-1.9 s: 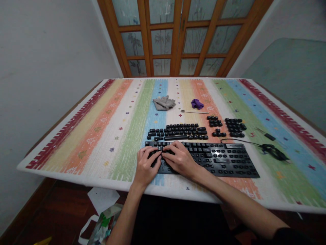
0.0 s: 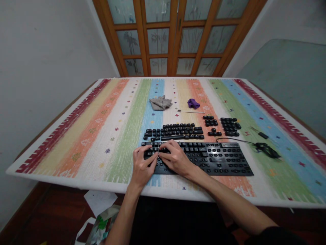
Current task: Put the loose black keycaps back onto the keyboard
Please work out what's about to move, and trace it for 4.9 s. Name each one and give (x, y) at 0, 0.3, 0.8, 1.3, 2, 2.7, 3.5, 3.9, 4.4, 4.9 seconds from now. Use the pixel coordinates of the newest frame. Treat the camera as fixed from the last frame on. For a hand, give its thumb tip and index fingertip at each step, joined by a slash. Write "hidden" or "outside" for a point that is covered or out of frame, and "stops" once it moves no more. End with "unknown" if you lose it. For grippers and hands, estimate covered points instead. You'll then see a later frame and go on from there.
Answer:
black keycap: (164, 126) (164, 126) (164, 126) (164, 127) (163, 135) (161, 155) (162, 154) stops
left hand: (155, 155)/(159, 154) (154, 156)/(158, 153) (161, 162)/(166, 153) (159, 161)/(151, 145) (157, 160)/(156, 148) (157, 160)/(157, 149) (159, 162)/(163, 154) stops
right hand: (160, 155)/(157, 158) (169, 142)/(167, 144) (164, 126)/(163, 126) (164, 126)/(163, 126) (164, 136)/(163, 135) (163, 157)/(161, 155) (163, 155)/(161, 153) stops

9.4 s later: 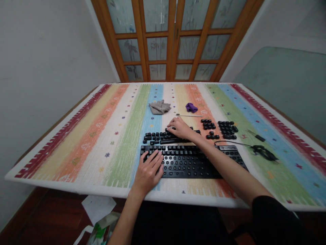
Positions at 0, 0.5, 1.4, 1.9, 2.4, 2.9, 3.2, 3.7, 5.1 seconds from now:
black keycap: (167, 129) (167, 127) (166, 156) (166, 155) (166, 155) (166, 155) (166, 156) (167, 156) hidden
right hand: (167, 129)/(167, 129) (166, 127)/(167, 127) (167, 160)/(165, 159) (168, 159)/(165, 158) (168, 161)/(164, 158) (169, 160)/(164, 158) (170, 159)/(166, 161) (168, 159)/(167, 162) (169, 128)/(169, 129)

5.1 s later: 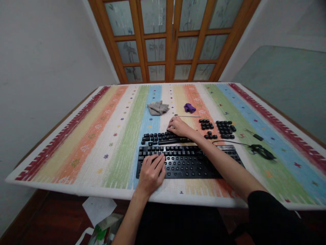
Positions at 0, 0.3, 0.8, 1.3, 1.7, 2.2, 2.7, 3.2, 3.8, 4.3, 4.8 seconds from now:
black keycap: (168, 129) (169, 126) (170, 153) (168, 156) (168, 155) (167, 155) (167, 155) (167, 156) hidden hidden hidden
left hand: (163, 165)/(167, 158) (162, 165)/(167, 161) (165, 167)/(170, 164) (165, 169)/(170, 163) stops
right hand: (167, 129)/(168, 130) (169, 125)/(169, 127) (171, 157)/(169, 156) (170, 161)/(168, 159) (171, 160)/(168, 159) (169, 161)/(167, 160) (168, 161)/(168, 161) (167, 162)/(166, 158) (178, 131)/(175, 132) (171, 129)/(170, 130) (171, 130)/(171, 132)

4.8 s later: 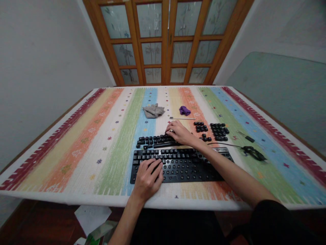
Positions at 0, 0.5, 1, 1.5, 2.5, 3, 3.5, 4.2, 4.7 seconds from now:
black keycap: (167, 133) (169, 159) (167, 160) (168, 159) hidden hidden hidden hidden hidden
black keycap: (170, 132) (170, 132) (170, 132) (170, 132) (170, 132) (170, 132) (170, 132) (173, 157) (172, 159)
left hand: (160, 170)/(165, 165) (162, 170)/(167, 165) (163, 170)/(169, 164) (166, 170)/(170, 163) (166, 170)/(170, 162) (166, 171)/(171, 164) (166, 170)/(171, 163) (166, 171)/(171, 165) (167, 171)/(172, 166)
right hand: (166, 133)/(166, 135) (171, 161)/(168, 162) (169, 161)/(166, 162) (171, 166)/(167, 164) (172, 150)/(171, 152) (171, 131)/(169, 131) (169, 131)/(169, 133) (176, 159)/(173, 157) (174, 163)/(171, 162)

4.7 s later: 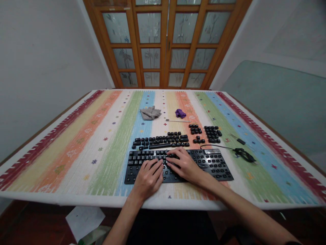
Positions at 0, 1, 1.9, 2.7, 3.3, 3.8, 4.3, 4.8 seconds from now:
black keycap: (169, 133) (169, 133) (169, 133) (175, 139) (172, 160) stops
left hand: (161, 172)/(167, 166) (166, 173)/(169, 171) (165, 172)/(169, 165) (164, 172)/(170, 167) (167, 173)/(171, 165) (169, 172)/(173, 163) stops
right hand: (169, 163)/(165, 162) (168, 165)/(164, 164) (169, 132)/(169, 134) (176, 141)/(175, 140) (174, 163)/(171, 161) stops

